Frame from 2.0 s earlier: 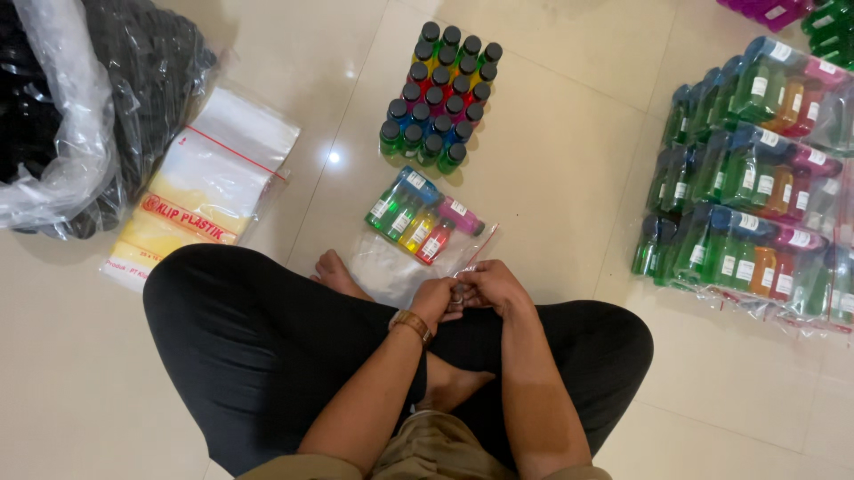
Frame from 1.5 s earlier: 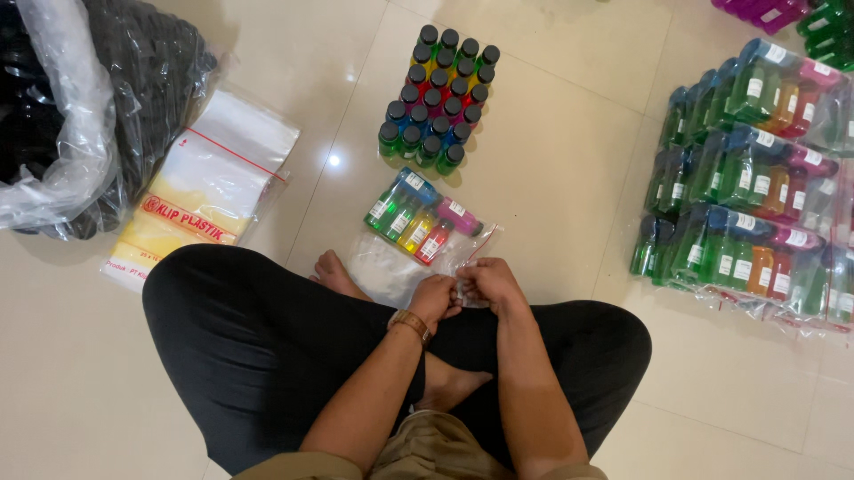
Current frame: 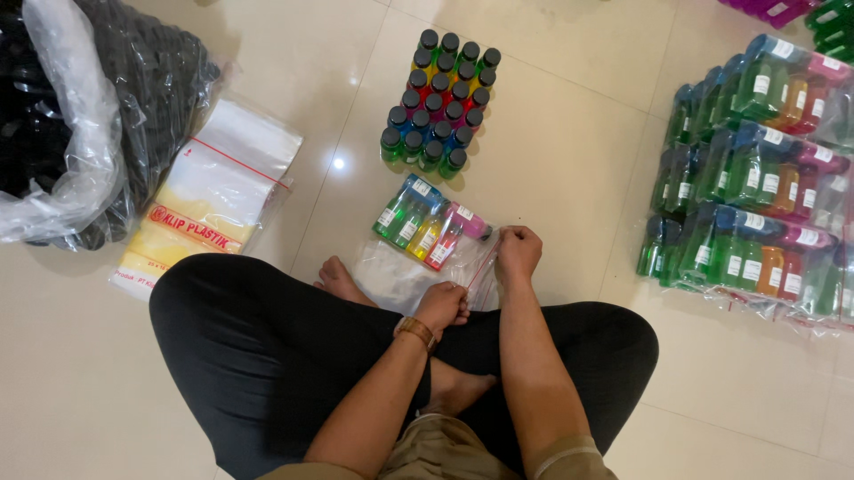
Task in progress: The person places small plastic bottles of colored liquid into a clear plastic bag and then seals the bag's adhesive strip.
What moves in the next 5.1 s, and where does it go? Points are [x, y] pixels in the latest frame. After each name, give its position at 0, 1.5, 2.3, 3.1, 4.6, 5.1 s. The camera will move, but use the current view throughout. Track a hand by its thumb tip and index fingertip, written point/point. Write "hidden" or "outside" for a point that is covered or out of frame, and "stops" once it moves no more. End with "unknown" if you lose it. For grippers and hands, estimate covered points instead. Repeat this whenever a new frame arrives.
clear zip bag filled with colored bottles: [432, 229] [599, 213] [747, 92] [767, 52] [639, 44] [639, 44]
left hand: [467, 292]/[467, 298] [503, 257]/[475, 234] [570, 159]/[545, 152] [598, 116]/[574, 112] [456, 241]/[461, 223] [399, 261]/[405, 242]
right hand: [504, 231]/[501, 231] [588, 225]/[585, 218] [605, 177]/[626, 165] [632, 152]/[650, 143] [607, 195]/[629, 173] [454, 280]/[466, 247]

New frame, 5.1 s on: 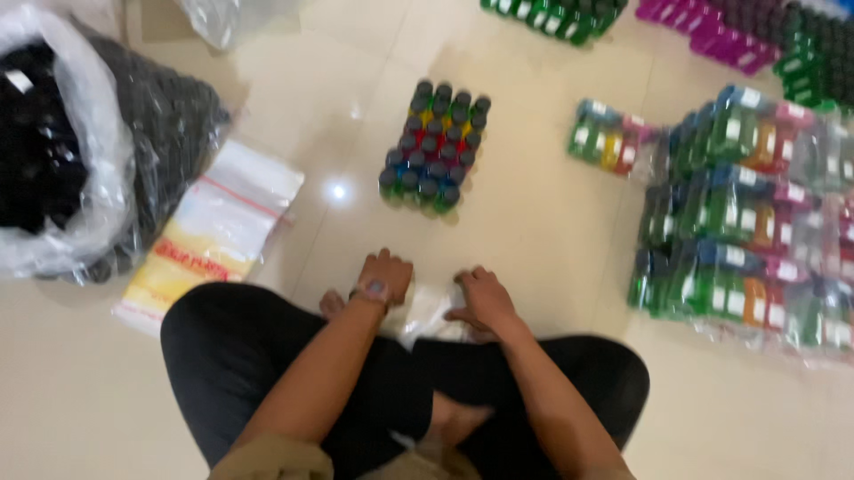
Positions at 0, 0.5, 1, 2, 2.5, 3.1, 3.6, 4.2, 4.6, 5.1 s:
clear zip bag with red strip: [427, 309] [424, 299] [415, 276] [412, 254] [397, 244] [402, 244] [408, 235] [437, 244] [436, 240] [414, 252]
left hand: [396, 299]/[400, 280] [392, 293]/[394, 289] [398, 234]/[398, 224] [371, 206]/[346, 178] [452, 266]/[435, 259] [443, 261]/[438, 260] [411, 237]/[411, 241] [436, 253]/[428, 255] [428, 227]/[433, 256] [418, 250]/[410, 243]
right hand: [449, 313]/[458, 280] [448, 310]/[457, 298] [480, 278]/[482, 257] [451, 254]/[453, 253] [444, 256]/[447, 253] [438, 251]/[445, 260] [454, 250]/[456, 254] [492, 242]/[488, 235] [477, 231]/[476, 225] [450, 238]/[462, 218]

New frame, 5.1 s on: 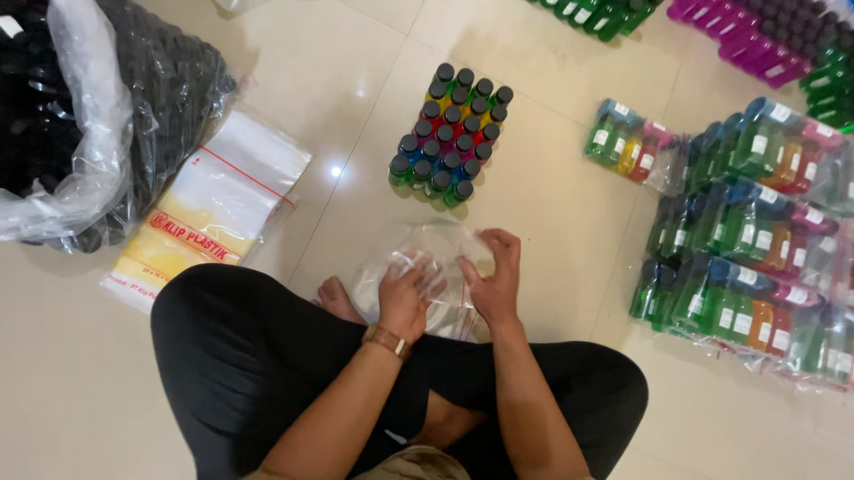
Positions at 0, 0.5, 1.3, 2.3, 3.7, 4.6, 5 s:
clear zip bag with red strip: [420, 264] [435, 269] [427, 268] [408, 243] [409, 248] [411, 243] [409, 241]
left hand: [424, 261]/[416, 251] [417, 271]/[393, 242] [414, 264]/[413, 264] [429, 271]/[418, 269] [438, 274]/[426, 269] stops
right hand: [460, 256]/[476, 238] [487, 243]/[483, 239] [482, 240]/[478, 233] [489, 178]/[482, 159] [521, 109]/[513, 95] [509, 113]/[505, 117] [512, 118]/[504, 119]

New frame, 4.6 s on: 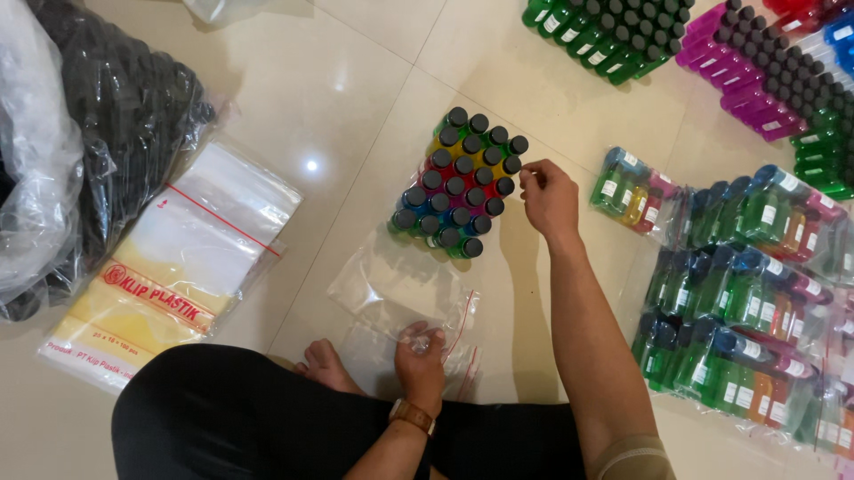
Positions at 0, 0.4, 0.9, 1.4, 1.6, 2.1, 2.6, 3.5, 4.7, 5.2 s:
small blue bottle with black cap: [478, 227] [478, 227] [478, 227] [475, 227] [481, 231] [500, 255] [476, 338] [455, 336] [408, 279] [405, 277]
left hand: [439, 333]/[426, 327] [438, 333]/[426, 327] [438, 332]/[426, 326] [438, 331]/[426, 325] [437, 329]/[424, 323] [437, 325]/[423, 318] [433, 325]/[416, 315] [446, 326]/[426, 315] [405, 321]/[404, 321] [408, 318]/[377, 297]
right hand: [525, 172]/[519, 174] [529, 177]/[518, 177] [520, 186]/[511, 184] [492, 236]/[474, 216] [495, 245]/[493, 227] [512, 270]/[521, 249] [495, 346]/[500, 332] [476, 345]/[479, 333] [430, 343]/[438, 309] [418, 318]/[424, 304]

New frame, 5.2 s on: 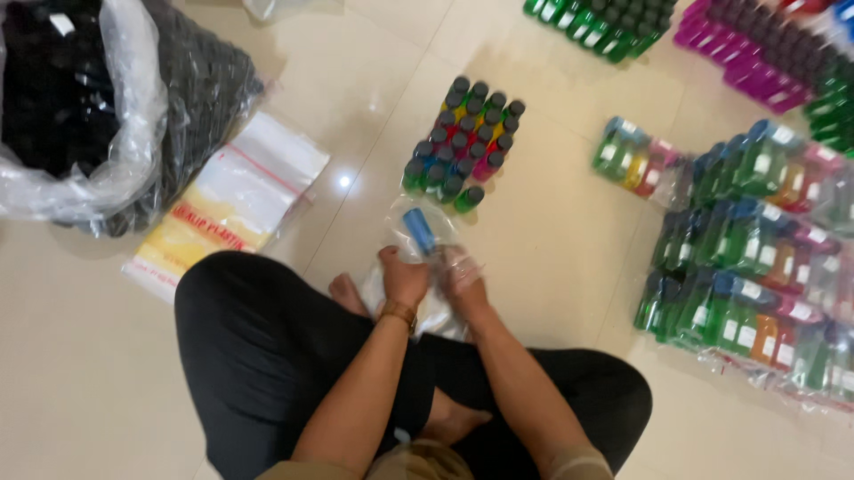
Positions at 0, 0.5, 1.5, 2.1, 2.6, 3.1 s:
clear zip bag with red strip: [430, 253] [423, 263] [427, 269] [432, 271] stops
small green bottle with black cap: [468, 199] [468, 199] [468, 199] [468, 199] [470, 200] [497, 280]
left hand: [422, 264]/[395, 246] [412, 222]/[391, 203] [416, 239]/[402, 198] [407, 228]/[415, 204] stops
right hand: [431, 263]/[437, 253] [433, 257]/[441, 252] [431, 278]/[436, 246] [490, 276]/[479, 264] [468, 209]/[478, 187] [510, 284]/[523, 274]

